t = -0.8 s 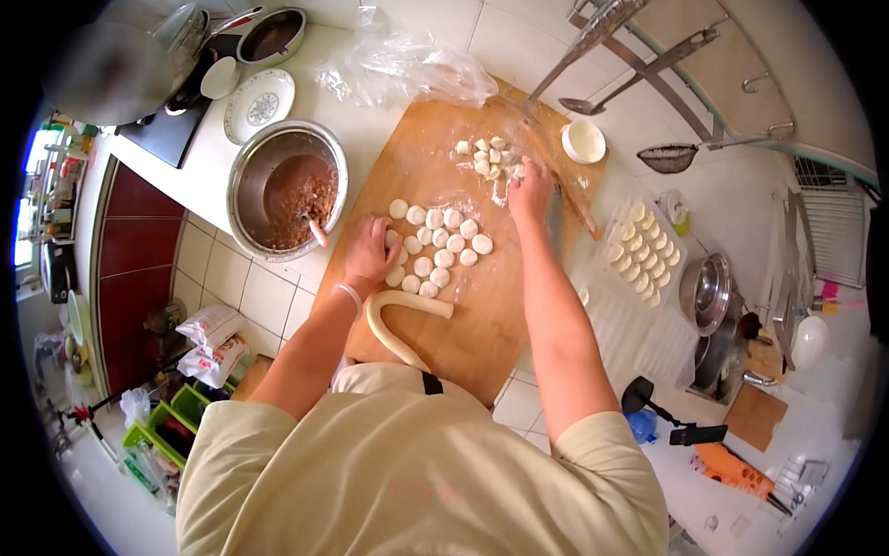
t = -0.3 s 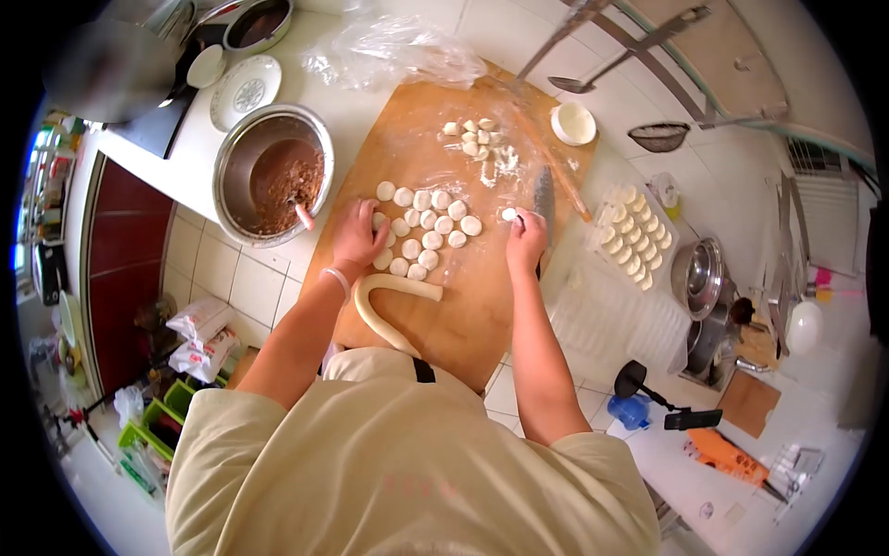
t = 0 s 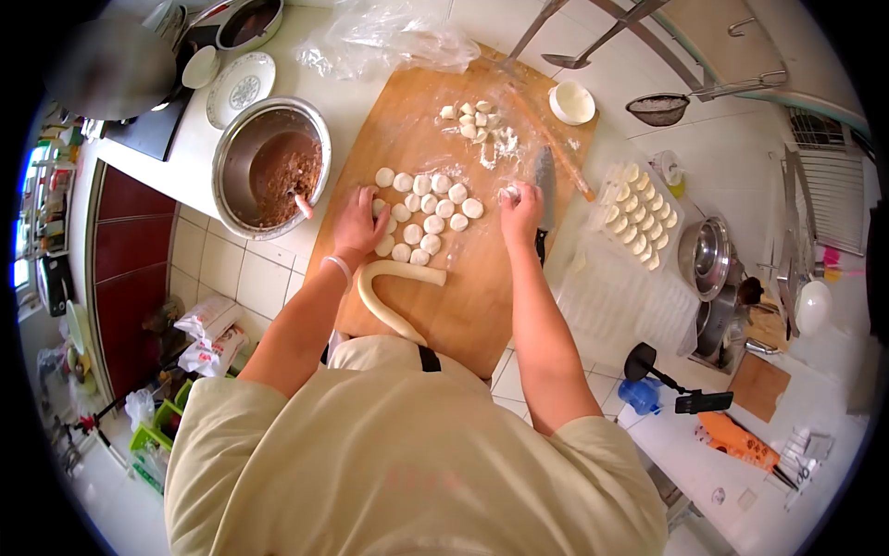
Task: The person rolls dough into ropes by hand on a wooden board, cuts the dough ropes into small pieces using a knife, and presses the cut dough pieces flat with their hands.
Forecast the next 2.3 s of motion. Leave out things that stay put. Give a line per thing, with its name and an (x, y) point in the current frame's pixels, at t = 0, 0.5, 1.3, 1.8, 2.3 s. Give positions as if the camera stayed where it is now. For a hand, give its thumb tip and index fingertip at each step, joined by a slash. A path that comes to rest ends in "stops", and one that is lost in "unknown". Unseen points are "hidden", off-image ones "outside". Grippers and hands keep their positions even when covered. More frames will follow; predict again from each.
small white dough piece: (481, 135) (481, 135) (506, 187) hidden hidden
left hand: (386, 207)/(376, 193) (387, 200)/(377, 185) (387, 207)/(376, 193) (385, 208)/(376, 193) (392, 200)/(381, 170)
right hand: (502, 195)/(514, 180) (486, 175)/(514, 151) (498, 192)/(506, 179) (495, 185)/(513, 164) (457, 188)/(468, 162)

